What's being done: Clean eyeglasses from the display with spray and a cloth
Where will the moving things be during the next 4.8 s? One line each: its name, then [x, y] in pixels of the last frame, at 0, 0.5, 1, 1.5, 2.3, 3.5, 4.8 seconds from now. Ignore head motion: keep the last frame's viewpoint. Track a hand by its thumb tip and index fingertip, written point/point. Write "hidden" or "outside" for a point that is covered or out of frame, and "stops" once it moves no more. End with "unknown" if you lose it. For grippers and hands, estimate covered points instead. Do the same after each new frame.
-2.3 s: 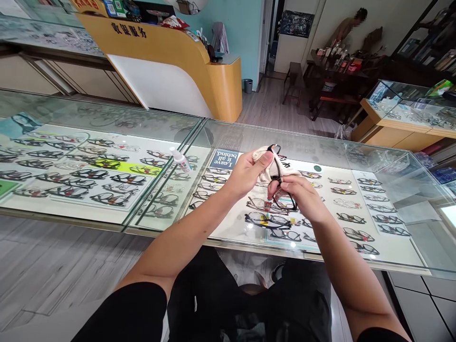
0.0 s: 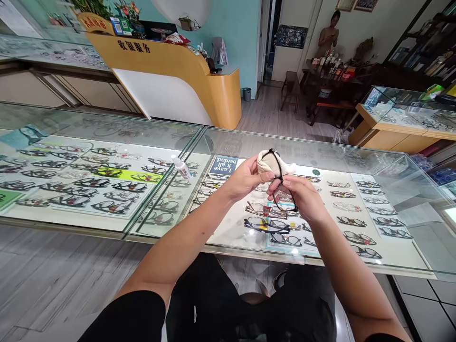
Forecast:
cream cleaning cloth: [272, 164] [270, 162] [265, 156] [269, 157] [284, 194] stops
left hand: [279, 177]/[274, 167] [265, 150]/[271, 159] [274, 173]/[272, 161] [275, 178]/[277, 169] [293, 190]/[283, 193] [288, 177]/[289, 176] [290, 182]/[288, 173]
right hand: [281, 182]/[272, 191] [280, 182]/[270, 190] [291, 172]/[274, 179] [287, 172]/[269, 181] [289, 172]/[284, 178] [287, 171]/[277, 173] [288, 169]/[278, 171]

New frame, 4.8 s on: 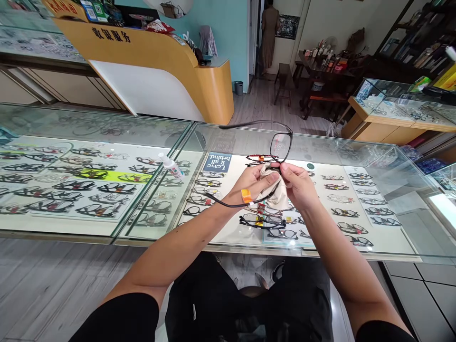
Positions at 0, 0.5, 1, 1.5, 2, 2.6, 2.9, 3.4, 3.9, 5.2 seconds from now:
black-framed eyeglasses with orange tag: [278, 168] [278, 167] [282, 167] [280, 166] [289, 163] [283, 175] [273, 188] [280, 170] [284, 172] [259, 137]
cream cleaning cloth: [275, 189] [277, 187] [280, 185] [277, 185] [273, 181] [256, 183] [253, 200] [267, 190] [269, 191] [259, 160]
left hand: [283, 177]/[281, 168] [285, 180]/[283, 169] [285, 190]/[285, 168] [286, 187]/[285, 170] [277, 166]/[271, 180] [261, 161]/[261, 169] [264, 175]/[263, 190] [277, 174]/[260, 191] [277, 179]/[270, 193] [255, 146]/[257, 154]
right hand: [280, 164]/[271, 167] [282, 163]/[272, 166] [285, 161]/[275, 164] [284, 161]/[275, 166] [295, 157]/[286, 159] [298, 169]/[286, 163] [290, 180]/[272, 177] [292, 171]/[283, 168] [286, 167]/[276, 178] [282, 168]/[278, 172]

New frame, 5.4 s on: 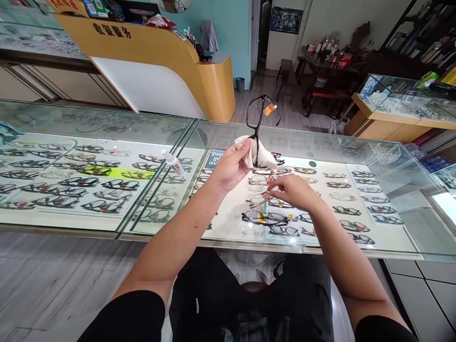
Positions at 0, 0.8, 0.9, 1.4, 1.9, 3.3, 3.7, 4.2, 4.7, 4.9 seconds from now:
black-framed eyeglasses with orange tag: [257, 128] [266, 138] [275, 148] [283, 162] [286, 159] [285, 159] [283, 161] [286, 159] [282, 159] [282, 159]
cream cleaning cloth: [258, 154] [264, 160] [269, 167] [272, 174] [278, 176] [279, 177] [276, 178] [282, 176] [274, 177] [272, 177]
left hand: [253, 137]/[253, 145] [263, 145]/[264, 155] [270, 154]/[269, 165] [286, 174]/[282, 171] [290, 192]/[284, 174] [288, 191]/[285, 170] [284, 174]/[280, 170] [283, 179]/[287, 170] [277, 163]/[272, 176] [278, 164]/[274, 174]
right hand: [273, 192]/[269, 193] [275, 179]/[276, 185] [289, 161]/[285, 165] [283, 168]/[283, 178] [288, 159]/[278, 161] [287, 159]/[279, 162] [283, 165]/[282, 174] [290, 159]/[282, 162] [283, 161]/[278, 165] [290, 165]/[278, 161]

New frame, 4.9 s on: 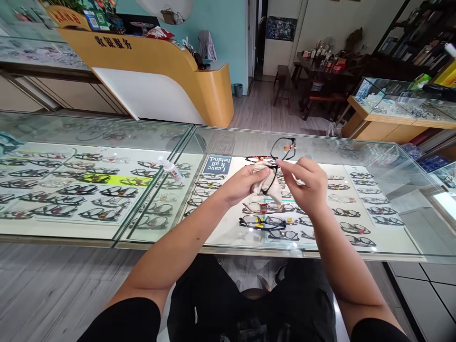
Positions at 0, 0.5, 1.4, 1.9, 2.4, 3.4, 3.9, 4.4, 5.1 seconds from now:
black-framed eyeglasses with orange tag: [277, 163] [282, 170] [276, 181] [276, 183] [272, 188] [264, 186] [271, 180] [268, 185] [271, 186]
cream cleaning cloth: [269, 181] [266, 187] [264, 163] [264, 172] [259, 174] [253, 167] [257, 163] [257, 165] [256, 169]
left hand: [274, 169]/[271, 179] [272, 172]/[269, 189] [272, 169]/[267, 173] [275, 172]/[264, 174] [276, 181]/[265, 177] [265, 158]/[254, 169] [264, 160]/[257, 166] unknown
right hand: [286, 169]/[274, 165] [290, 171]/[276, 167] [276, 176]/[279, 180] [275, 177]/[279, 183] [270, 184]/[274, 190] [264, 183]/[265, 186] [271, 175]/[271, 182] [267, 180]/[272, 188] [268, 181]/[273, 187]

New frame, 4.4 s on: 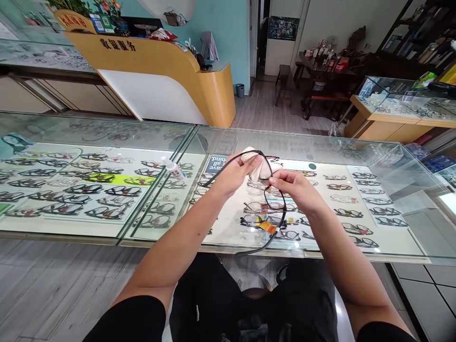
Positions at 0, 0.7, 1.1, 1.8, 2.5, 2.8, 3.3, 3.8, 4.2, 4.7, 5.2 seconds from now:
black-framed eyeglasses with orange tag: [269, 184] [271, 186] [271, 186] [267, 187] [290, 161] [292, 159] [305, 150] [289, 159] [271, 159] [271, 151] hidden
cream cleaning cloth: [258, 165] [259, 168] [257, 170] [255, 169] [223, 145] [227, 158] [223, 173] stops
right hand: [268, 179]/[273, 188] [269, 181]/[273, 187] [269, 179]/[274, 185] [266, 181]/[273, 187] [292, 159]/[291, 165] [295, 156]/[294, 162] [307, 149]/[304, 156] [293, 154]/[290, 163] [298, 157]/[300, 158] [320, 153]/[316, 133] unknown

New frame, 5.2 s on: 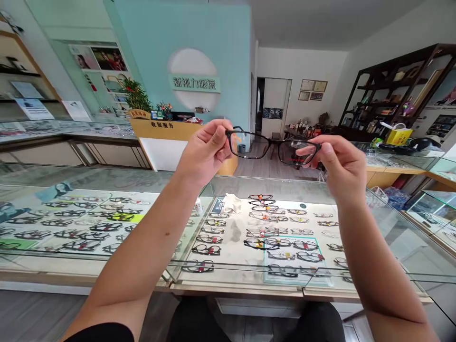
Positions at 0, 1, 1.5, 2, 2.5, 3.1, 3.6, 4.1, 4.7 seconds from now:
black-framed eyeglasses with orange tag: [274, 147] [340, 74] [355, 76] [356, 80] [356, 85] [276, 174] [268, 188] [266, 195] [260, 195]
right hand: [324, 146]/[310, 145] outside/[451, 43] unknown

